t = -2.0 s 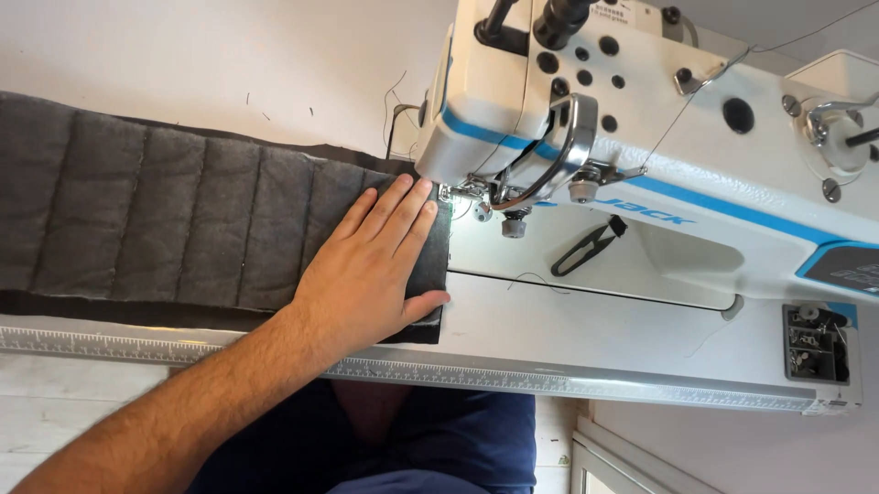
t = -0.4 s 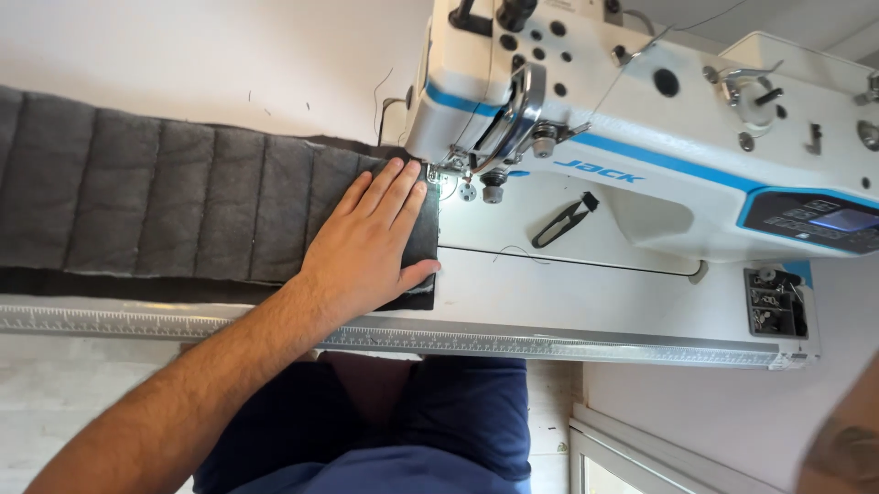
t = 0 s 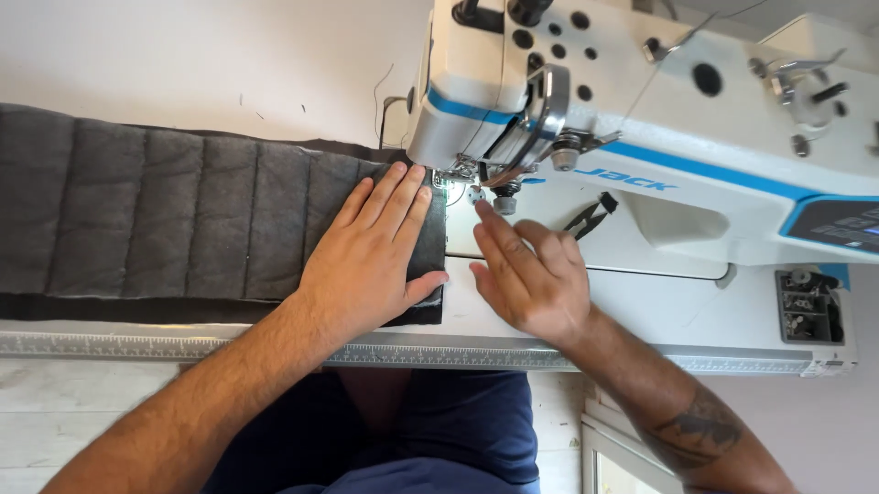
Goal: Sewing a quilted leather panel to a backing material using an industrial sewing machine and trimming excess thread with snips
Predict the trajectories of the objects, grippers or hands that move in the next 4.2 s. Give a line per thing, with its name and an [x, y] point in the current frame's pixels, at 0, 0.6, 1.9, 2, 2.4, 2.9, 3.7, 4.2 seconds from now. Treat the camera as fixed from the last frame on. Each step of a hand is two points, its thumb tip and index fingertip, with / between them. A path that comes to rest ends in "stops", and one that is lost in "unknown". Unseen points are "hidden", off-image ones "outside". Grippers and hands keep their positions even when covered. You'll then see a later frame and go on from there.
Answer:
grey and green quilted panel: [206, 217] [240, 213] [241, 205] [245, 206] [253, 207] [248, 205] [250, 160] [248, 157]
black and silver backing fabric: [179, 310] [213, 301] [214, 294] [218, 294] [226, 294] [223, 292] [192, 252] [188, 250]
left hand: [447, 278]/[427, 186] [452, 272]/[427, 182] [452, 266]/[426, 177] [450, 264]/[427, 178] [437, 253]/[429, 180] [432, 267]/[424, 187] [431, 226]/[424, 150] [433, 223]/[425, 144]
right hand: [474, 268]/[482, 232] [468, 248]/[492, 207] [472, 258]/[475, 234] [474, 264]/[472, 250] [460, 301]/[455, 287] [447, 321]/[432, 302] [445, 290]/[429, 261] [482, 252]/[496, 213]

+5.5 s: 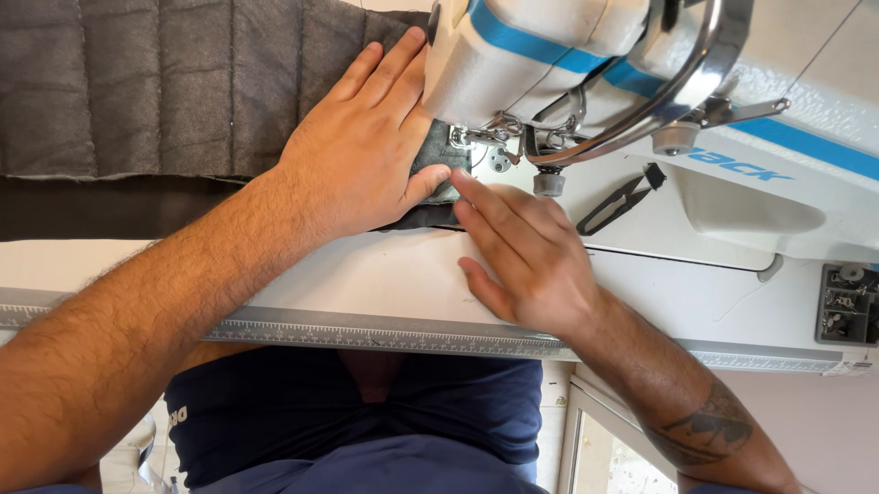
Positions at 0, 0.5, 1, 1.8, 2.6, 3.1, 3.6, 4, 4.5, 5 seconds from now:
grey and green quilted panel: [213, 89] [217, 85] [218, 81] [164, 122] [209, 81] [231, 78] [251, 65] [219, 70] [228, 71] [215, 65]
black and silver backing fabric: [137, 207] [141, 205] [78, 207] [248, 235] [340, 194] [392, 193] [366, 161] [180, 153] [189, 145] [176, 137]
left hand: [449, 174]/[448, 62] [444, 169]/[449, 59] [326, 186]/[319, 183] [150, 169]/[170, 184] [128, 104]/[116, 133] [129, 88]/[111, 107] [132, 36]/[107, 66] [406, 170]/[422, 155] [403, 156]/[416, 149] [395, 152]/[413, 139]
right hand: [463, 253]/[462, 207] [460, 250]/[454, 222] [470, 244]/[459, 218] [477, 235]/[463, 219] [465, 246]/[455, 216] [460, 244]/[450, 212] [454, 245]/[452, 196] [458, 236]/[464, 188] [450, 239]/[454, 189] [469, 238]/[478, 192]

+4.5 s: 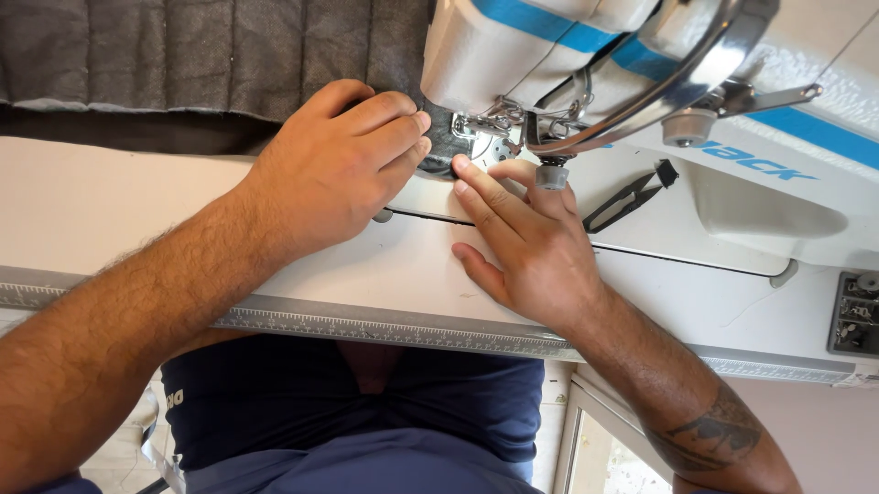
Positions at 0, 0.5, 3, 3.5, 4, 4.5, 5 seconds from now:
grey and green quilted panel: [227, 55] [215, 49] [199, 120] [117, 235] [59, 272] [65, 381] [96, 401]
black and silver backing fabric: [185, 132] [173, 123] [303, 191] [270, 209] [202, 250] outside outside
black thread snips: [622, 202] [622, 202] [622, 202] [622, 202] [629, 219] [608, 205] [386, 308]
left hand: [407, 149]/[421, 143] [399, 144]/[418, 132] [377, 9]/outside [87, 124]/[40, 159] outside outside [18, 424]/outside
right hand: [452, 237]/[459, 186] [472, 237]/[483, 189] unknown

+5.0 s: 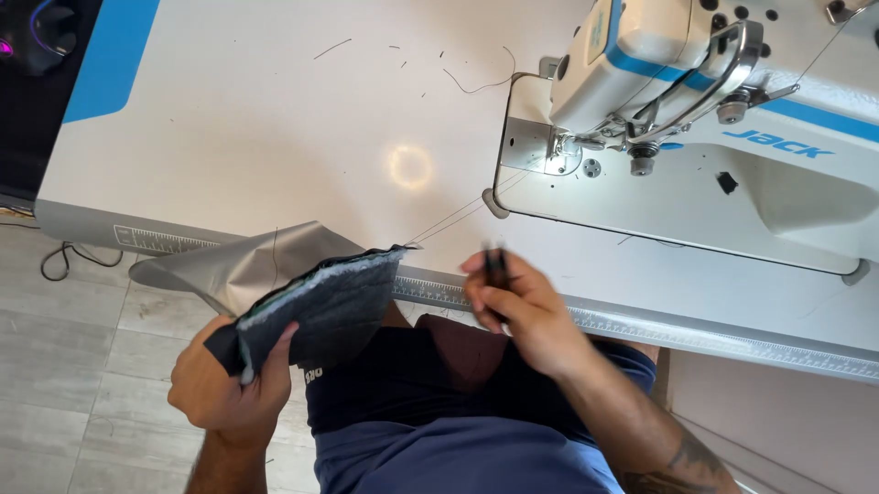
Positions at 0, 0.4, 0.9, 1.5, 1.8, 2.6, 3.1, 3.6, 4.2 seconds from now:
grey and green quilted panel: [323, 313] [333, 314] [326, 321] [355, 353] [256, 363] [278, 354] [281, 351] [274, 348] [278, 395]
black and silver backing fabric: [247, 268] [263, 265] [256, 263] [256, 287] [331, 293] [366, 311] [367, 307] [367, 315] [27, 465]
black thread snips: [496, 277] [444, 275] [474, 281] [524, 266] [519, 340] [503, 389] [500, 389] [629, 239] [638, 238]
left hand: [288, 317]/[255, 366] [295, 322]/[266, 357] [291, 320]/[263, 353] [330, 345]/[316, 345] [391, 346]/[376, 377] [409, 382]/[403, 383] [416, 404]/[412, 385] [400, 393]/[406, 379] [281, 344]/[153, 216]
right hand: [485, 283]/[466, 269] [441, 249]/[422, 278] [470, 254]/[454, 285] [528, 248]/[497, 272] [513, 361]/[495, 343] [472, 408]/[491, 405] [467, 407]/[483, 399] [606, 239]/[617, 236] [356, 241]/[405, 255]

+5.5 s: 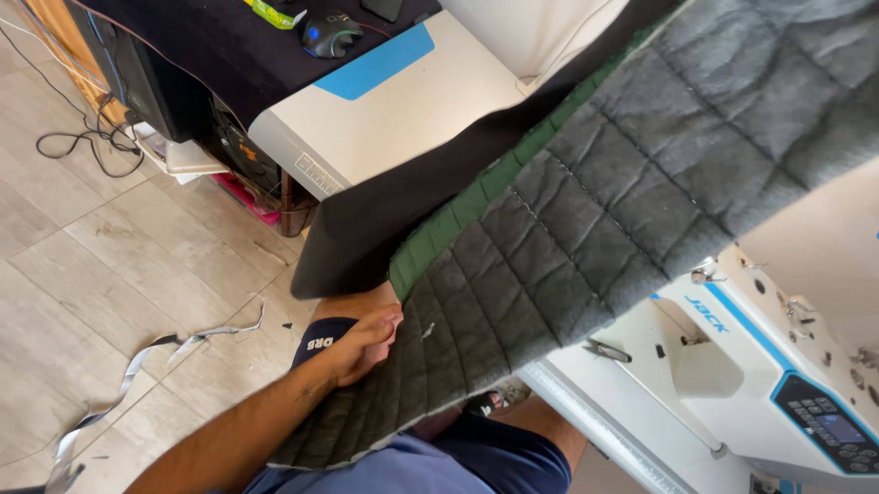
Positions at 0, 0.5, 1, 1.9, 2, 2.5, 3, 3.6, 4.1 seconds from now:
grey and green quilted panel: [577, 226] [553, 186] [540, 201] [477, 243] [454, 247] [462, 253] [446, 261] [462, 292] [471, 302]
black and silver backing fabric: hidden hidden [581, 74] [768, 184] [733, 241] [554, 80] [608, 135] [604, 182] [582, 180]
left hand: [394, 324]/[401, 310] [342, 230]/[323, 199] [340, 244]/[334, 236] [201, 107]/[202, 80] [242, 68]/[238, 42] [450, 102]/[445, 82] [501, 164]/[503, 143] [502, 199]/[507, 188] [492, 196]/[507, 177]

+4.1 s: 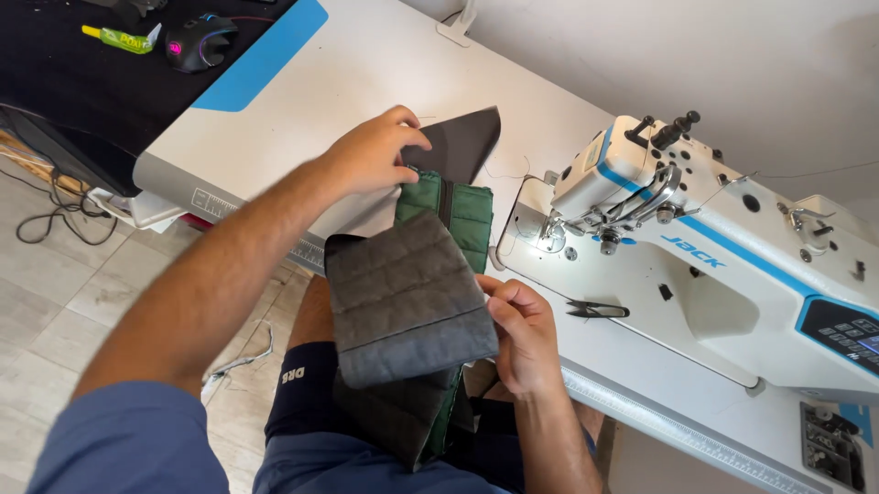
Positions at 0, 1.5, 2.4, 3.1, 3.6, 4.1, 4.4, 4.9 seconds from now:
grey and green quilted panel: [409, 309] [418, 299] [412, 323] [418, 344] [430, 350] [401, 395] [363, 462] [361, 454]
black and silver backing fabric: [453, 144] [453, 144] [453, 144] [453, 144] [453, 144] [453, 144] [408, 252] [403, 242]
left hand: [411, 179]/[424, 151] [416, 193]/[399, 150] [415, 240]/[406, 204] [424, 268]/[413, 228] [433, 297]/[424, 244] [371, 349]/[371, 306] [297, 463]/[334, 406] [310, 430]/[327, 373]
right hand: [487, 299]/[494, 310] [481, 196]/[500, 180] [490, 248]/[504, 218] [512, 288]/[545, 287] [533, 294]/[559, 294] [569, 229]/[548, 228] [482, 152]/[507, 129] [455, 115]/[459, 110]

